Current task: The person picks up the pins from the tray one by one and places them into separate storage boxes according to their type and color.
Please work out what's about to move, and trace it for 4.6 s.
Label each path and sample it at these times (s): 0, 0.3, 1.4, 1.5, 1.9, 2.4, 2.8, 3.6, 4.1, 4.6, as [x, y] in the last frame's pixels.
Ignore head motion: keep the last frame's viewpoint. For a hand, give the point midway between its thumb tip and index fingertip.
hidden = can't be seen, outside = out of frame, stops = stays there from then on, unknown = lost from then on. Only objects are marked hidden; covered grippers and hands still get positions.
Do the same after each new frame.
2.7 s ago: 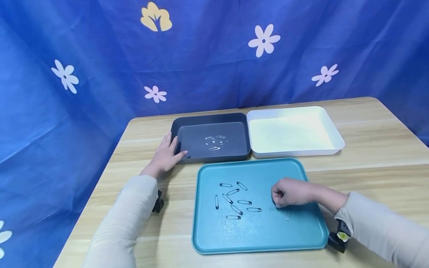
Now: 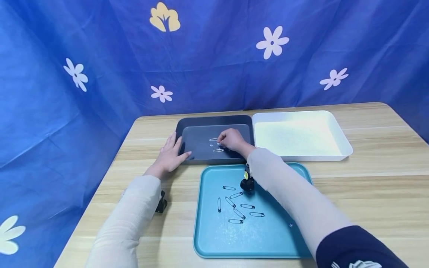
right hand: [208, 143] [205, 146] [211, 141] [212, 142] [220, 146] [235, 157] [247, 170] [274, 206] [285, 214] [286, 219]

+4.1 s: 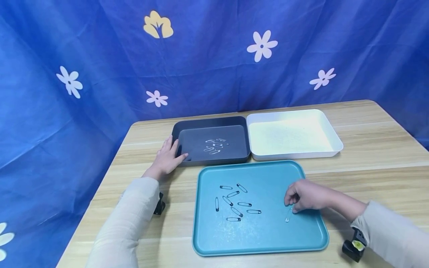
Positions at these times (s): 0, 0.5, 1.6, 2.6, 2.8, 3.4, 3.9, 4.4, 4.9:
silver safety pin: [289, 215] [287, 215] [261, 178] [233, 145] [231, 144] [226, 145] [222, 148] stops
right hand: [280, 211] [282, 215] [255, 178] [226, 143] [223, 141] [219, 144] [217, 147] stops

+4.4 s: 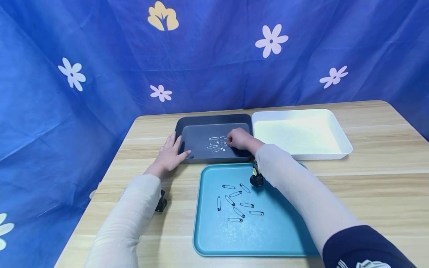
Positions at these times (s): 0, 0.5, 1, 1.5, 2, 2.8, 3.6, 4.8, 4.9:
right hand: [219, 145] [218, 143] [230, 138] [253, 137] [273, 137] [312, 134] [320, 135] [319, 139] [320, 138]

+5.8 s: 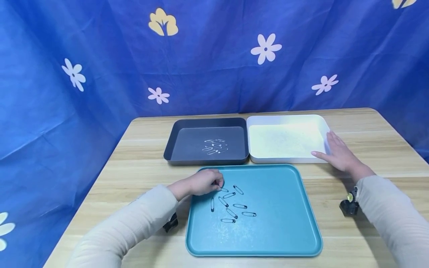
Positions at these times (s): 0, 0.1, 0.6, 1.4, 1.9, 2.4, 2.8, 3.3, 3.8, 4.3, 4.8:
black safety pin: [223, 189] [223, 190] [228, 180] [254, 153] [268, 145] [280, 146] stops
left hand: [209, 190] [209, 189] [213, 180] [239, 152] [254, 145] [264, 145] [267, 146] [267, 146] [266, 143] [263, 145] [251, 152]

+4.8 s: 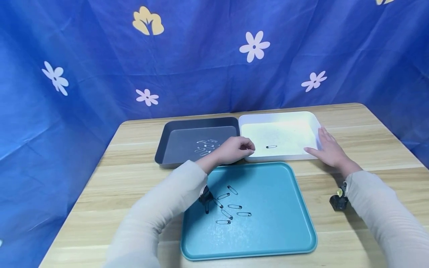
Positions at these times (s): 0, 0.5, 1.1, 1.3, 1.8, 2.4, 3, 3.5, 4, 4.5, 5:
black safety pin: [233, 190] [233, 190] [233, 190] [233, 190] [232, 191] [240, 182] [258, 156] [264, 142] [271, 139] stops
left hand: [243, 152] [229, 171] [220, 186] [220, 188] [218, 189] [224, 181] [242, 155] [248, 142] [256, 139] stops

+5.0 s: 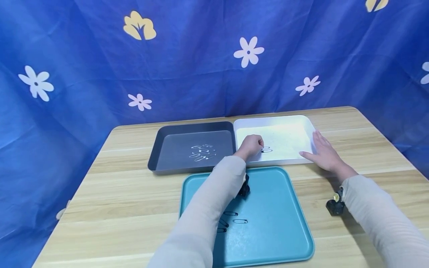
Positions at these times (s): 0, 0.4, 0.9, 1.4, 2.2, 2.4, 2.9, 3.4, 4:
black safety pin: [219, 204] [219, 204] [219, 204] [219, 204] [219, 204] [219, 204] [219, 204] [220, 203] [223, 191]
left hand: [250, 147] [252, 145] [249, 151] [238, 162] [210, 187] [208, 193] [207, 202] [207, 204] [210, 192]

